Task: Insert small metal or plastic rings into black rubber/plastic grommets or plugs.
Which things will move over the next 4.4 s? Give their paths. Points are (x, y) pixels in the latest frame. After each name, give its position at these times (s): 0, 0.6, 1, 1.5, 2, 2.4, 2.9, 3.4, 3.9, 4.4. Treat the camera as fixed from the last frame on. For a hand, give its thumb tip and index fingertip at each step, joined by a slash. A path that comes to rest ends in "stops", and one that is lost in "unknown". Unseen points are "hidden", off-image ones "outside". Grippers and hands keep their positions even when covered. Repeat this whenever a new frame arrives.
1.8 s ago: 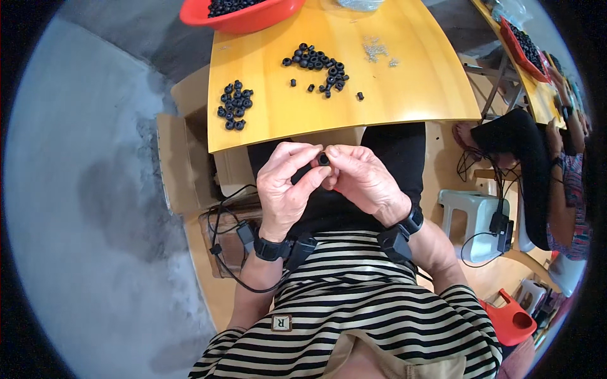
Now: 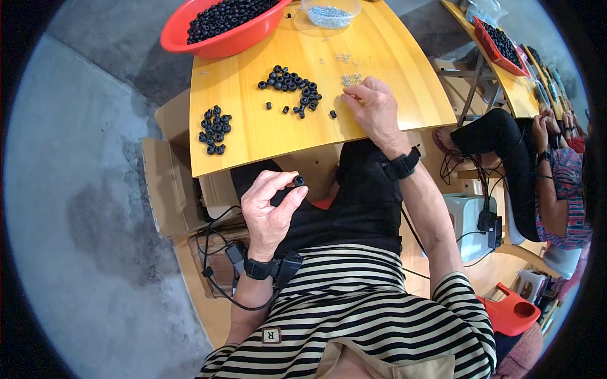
round black plastic grommet: hidden (305, 183) (313, 189) (316, 193) (313, 193) (309, 191) (311, 193) (322, 207) stops
small black cylindrical plug: (333, 115) (333, 115) (333, 115) (333, 115) (333, 115) (333, 115) (331, 145) (328, 184) (337, 174) (329, 185)
small metal spring: hidden (336, 163) (317, 188) (314, 189) (312, 189) (310, 190) (312, 192) (323, 207) stops
right hand: (347, 97)/(349, 93) (345, 154)/(343, 156) (321, 187)/(321, 185) (320, 186)/(319, 188) (315, 190)/(314, 199) (333, 135)/(337, 130) (336, 122)/(338, 117) (333, 190)/(327, 177) (335, 179)/(331, 167) (330, 193)/(329, 178)

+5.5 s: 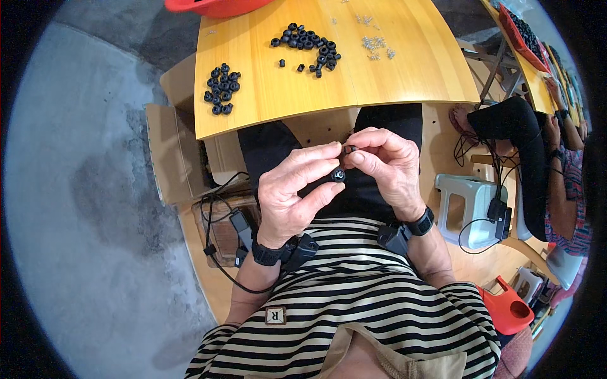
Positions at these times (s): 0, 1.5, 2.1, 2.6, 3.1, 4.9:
small black cylindrical plug: (349, 150) (343, 167) (344, 170) (344, 171) (344, 170) (349, 168)
right hand: (354, 157)/(351, 142) (347, 174)/(347, 160) (349, 176)/(347, 163) (348, 175)/(347, 165) (349, 176)/(348, 166) (355, 161)/(351, 163)

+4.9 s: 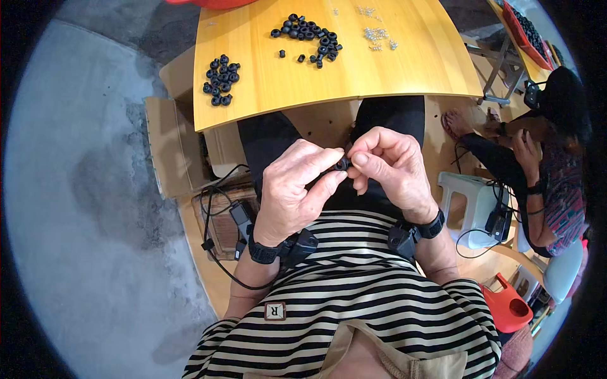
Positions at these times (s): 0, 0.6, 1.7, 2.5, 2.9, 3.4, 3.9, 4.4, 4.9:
round black plastic grommet: (342, 164) (340, 165) (341, 167) (339, 166) (337, 164) (340, 163) (337, 167) (351, 178) hidden
left hand: (338, 175)/(339, 152) (340, 176)/(339, 151) (339, 178)/(340, 154) (338, 176)/(337, 153) (337, 175)/(336, 150) (340, 175)/(339, 150) (339, 178)/(338, 154) (349, 190)/(355, 165) (347, 189)/(351, 165)
right hand: (356, 154)/(352, 156) (359, 168)/(353, 157) (354, 173)/(358, 164) (353, 171)/(354, 162) (356, 168)/(357, 158) (354, 171)/(357, 160) (347, 173)/(351, 166) (355, 189)/(346, 169) (344, 183)/(348, 186)

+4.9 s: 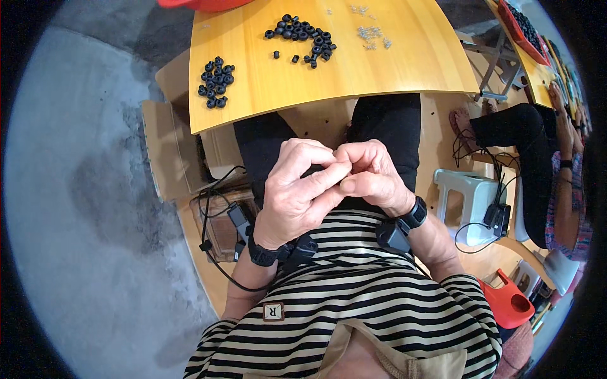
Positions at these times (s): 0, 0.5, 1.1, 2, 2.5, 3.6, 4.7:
left hand: (343, 188)/(347, 164) (346, 192)/(348, 174) (345, 188)/(348, 167) (210, 117)/(198, 115) (213, 118)/(199, 112) (253, 133)/(242, 122) (260, 139)/(252, 128)
right hand: (340, 182)/(344, 185) (338, 194)/(325, 189) (333, 183)/(327, 175) (326, 120)/(321, 131) (332, 78)/(335, 76) (337, 46)/(326, 40) (322, 51)/(324, 46)

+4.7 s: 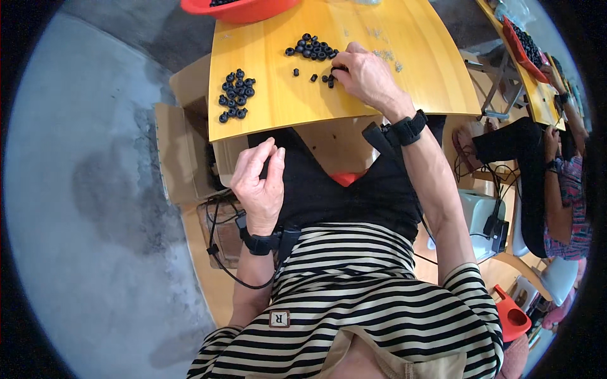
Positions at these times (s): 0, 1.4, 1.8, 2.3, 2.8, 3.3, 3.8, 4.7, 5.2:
round black plastic grommet: (337, 69) (342, 163) (340, 162) (335, 154) stops
left hand: (278, 151)/(270, 139) (342, 174)/(340, 152) (340, 175)/(337, 153) (337, 166)/(334, 146) (332, 167)/(328, 148) (335, 164)/(332, 146) (336, 164)/(334, 144) (333, 163)/(330, 145) (332, 164)/(328, 145)
right hand: (338, 71)/(339, 66) (352, 143)/(349, 171) (347, 148)/(350, 170) (379, 101)/(380, 101) (383, 68)/(383, 66) (399, 64)/(398, 63) (383, 70)/(382, 65) (392, 70)/(392, 67) (355, 79)/(356, 75)

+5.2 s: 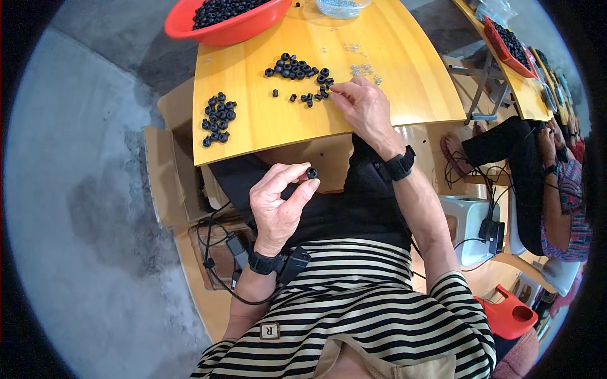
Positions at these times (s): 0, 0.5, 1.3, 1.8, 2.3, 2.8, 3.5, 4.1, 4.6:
round black plastic grommet: (312, 172) (312, 172) (318, 177) (322, 181) (325, 185) (313, 178) (299, 173) (313, 181) hidden
small metal spring: (328, 91) (325, 93) (326, 179) (326, 184) (327, 183) (316, 177) (301, 170) (315, 180) hidden
small black cylindrical plug: (275, 93) (275, 93) (275, 93) (275, 93) (275, 93) (275, 93) (277, 91) (317, 149) (333, 163)
left hand: (314, 184)/(309, 165) (314, 182)/(308, 164) (317, 186)/(314, 166) (317, 187)/(321, 171) (323, 193)/(321, 175) (317, 187)/(312, 169) (302, 181)/(294, 165) (317, 191)/(311, 171) unknown
right hand: (335, 96)/(336, 92) (332, 98)/(333, 91) (331, 178)/(339, 179) (331, 184)/(338, 182) (333, 173)/(335, 183) (316, 174)/(319, 186) (285, 96)/(285, 91) (320, 152)/(318, 144) (337, 169)/(337, 158)

